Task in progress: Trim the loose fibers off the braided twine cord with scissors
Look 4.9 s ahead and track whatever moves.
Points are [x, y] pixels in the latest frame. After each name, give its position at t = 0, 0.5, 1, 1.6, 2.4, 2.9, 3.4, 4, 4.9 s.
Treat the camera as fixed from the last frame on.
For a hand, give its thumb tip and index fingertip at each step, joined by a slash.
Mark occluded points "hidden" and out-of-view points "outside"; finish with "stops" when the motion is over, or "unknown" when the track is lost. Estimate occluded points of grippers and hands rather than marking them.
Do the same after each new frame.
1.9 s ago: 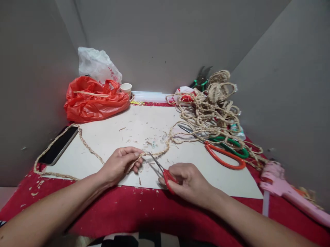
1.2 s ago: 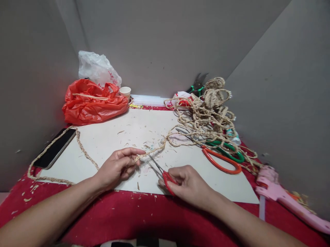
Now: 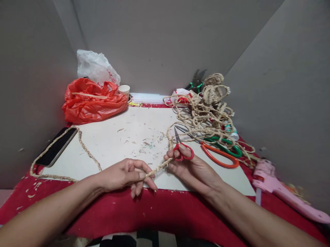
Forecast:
small red-handled scissors: [179, 145] [178, 147] [166, 162] [164, 163] [164, 162] [164, 162] [165, 165] [163, 169] [164, 171]
braided twine cord: [153, 173] [157, 174] [145, 143] [147, 149] [147, 150] [148, 151] [149, 152] [151, 154] [152, 155]
left hand: [148, 175]/[150, 178] [157, 178]/[158, 181] [146, 147]/[147, 147] [148, 152]/[147, 151] [149, 154]/[148, 153] [149, 154]/[148, 152] [150, 154]/[149, 153] [151, 156]/[150, 156] [153, 157]/[149, 158]
right hand: [178, 148]/[176, 154] [174, 153]/[168, 160] [171, 163]/[173, 185] [170, 158]/[176, 184] [168, 160]/[178, 180] [174, 161]/[180, 185] [170, 173]/[179, 178] [168, 175]/[176, 177] [170, 176]/[178, 183]

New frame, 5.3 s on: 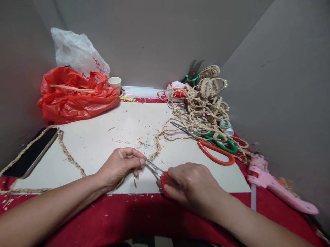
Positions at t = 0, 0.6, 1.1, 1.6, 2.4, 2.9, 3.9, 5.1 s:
small red-handled scissors: [161, 174] [162, 175] [166, 155] [159, 155] [163, 146] [162, 151] [159, 155] [159, 172]
braided twine cord: [147, 161] [147, 162] [142, 152] [144, 149] [146, 154] [144, 149] [137, 151] [142, 152]
left hand: [147, 161]/[144, 161] [147, 163]/[145, 164] [140, 155]/[144, 154] [141, 153]/[139, 154] [145, 160]/[143, 161] [143, 156]/[141, 159] [137, 155]/[136, 153] [143, 157]/[144, 155]
right hand: [168, 180]/[175, 186] [169, 180]/[178, 189] [160, 165]/[173, 174] [152, 166]/[164, 171] [152, 158]/[150, 145] [153, 162]/[150, 147] [152, 163]/[148, 154] [166, 176]/[170, 197]

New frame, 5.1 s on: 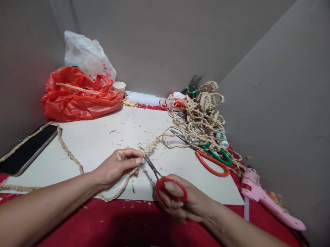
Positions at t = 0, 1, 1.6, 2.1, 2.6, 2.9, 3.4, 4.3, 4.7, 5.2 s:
small red-handled scissors: [159, 178] [160, 175] [165, 177] [163, 175] [163, 175] [161, 174] [160, 172] [175, 151] [180, 130] [159, 116]
braided twine cord: [143, 156] [143, 158] [140, 156] [141, 157] [141, 158] [142, 158] [142, 158] [150, 170] [158, 183] [141, 157]
left hand: [144, 162]/[144, 160] [144, 164]/[143, 159] [141, 160]/[143, 156] [142, 161]/[144, 157] [142, 162]/[144, 158] [143, 163]/[144, 158] [144, 163]/[143, 158] [148, 177]/[149, 173] [155, 191]/[152, 190] [144, 159]/[143, 162]
right hand: [166, 183]/[169, 204] [165, 175]/[176, 200] [171, 181]/[180, 201] [169, 177]/[182, 199] [170, 175]/[181, 198] [168, 174]/[178, 198] [166, 171]/[176, 194] [177, 152]/[171, 164] [179, 128]/[183, 147] [156, 111]/[155, 130]

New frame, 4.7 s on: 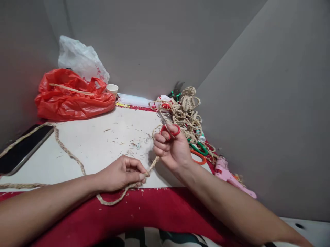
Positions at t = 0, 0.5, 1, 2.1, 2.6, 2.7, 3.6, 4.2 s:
small red-handled scissors: [166, 126] [149, 114] [157, 127] [147, 153] [146, 155] [148, 155] [149, 158] [150, 155]
braided twine cord: [150, 169] [137, 150] [135, 148] [133, 148] [134, 151] [134, 151] [135, 153] [134, 149]
left hand: [148, 176]/[145, 177] [138, 151]/[137, 154] [133, 151]/[134, 150] [133, 150]/[133, 146] [133, 151]/[132, 148] [133, 151]/[133, 149] [136, 152]/[135, 155] [134, 150]/[136, 149]
right hand: [165, 124]/[169, 139] [147, 110]/[146, 126] [154, 129]/[146, 137] [149, 159]/[155, 159] [149, 161]/[157, 161] [150, 162]/[159, 161] [150, 164]/[161, 165] [152, 160]/[161, 166]

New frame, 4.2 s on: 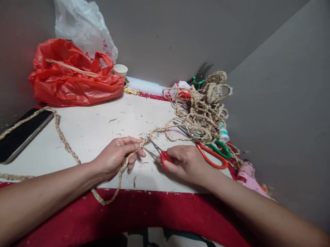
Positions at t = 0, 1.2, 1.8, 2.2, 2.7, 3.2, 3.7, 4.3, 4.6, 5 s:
small red-handled scissors: [161, 152] [160, 177] [146, 157] [163, 156] [184, 155] [192, 142] [202, 135] [227, 137] [220, 134] [204, 134]
braided twine cord: [142, 143] [152, 153] [152, 156] [152, 156] [152, 156] [159, 156] [178, 160] [198, 160] [185, 152] [180, 151]
left hand: [143, 146]/[145, 145] [156, 159]/[153, 178] [143, 140]/[140, 157] [156, 171]/[153, 180] [147, 156]/[146, 153] [157, 165]/[155, 155] [194, 185]/[179, 161] [209, 173]/[196, 160] [189, 158]/[184, 155] [183, 159]/[182, 156]
right hand: [163, 159]/[174, 167] [174, 184]/[164, 193] [174, 169]/[171, 170] [151, 182]/[155, 185] [174, 175]/[164, 171] [186, 142]/[177, 149] [190, 137]/[189, 139] [216, 138]/[205, 135] [209, 135]/[201, 135] [193, 137]/[190, 134]

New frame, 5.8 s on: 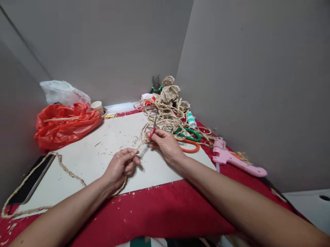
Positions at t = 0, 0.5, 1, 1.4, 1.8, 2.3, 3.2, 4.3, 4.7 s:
small red-handled scissors: [154, 130] [151, 142] [145, 162] [146, 160] [146, 159] [147, 157] [150, 155] [151, 155] [150, 152]
left hand: [137, 153]/[137, 153] [134, 150]/[132, 147] [134, 149]/[138, 151] [136, 150]/[137, 149] stops
right hand: [148, 134]/[149, 134] [146, 152]/[147, 161] [144, 166]/[151, 185] [149, 156]/[159, 183] [151, 156]/[158, 178] [150, 157]/[159, 176] [155, 153]/[161, 175] [156, 152]/[160, 174] [154, 150]/[162, 169]

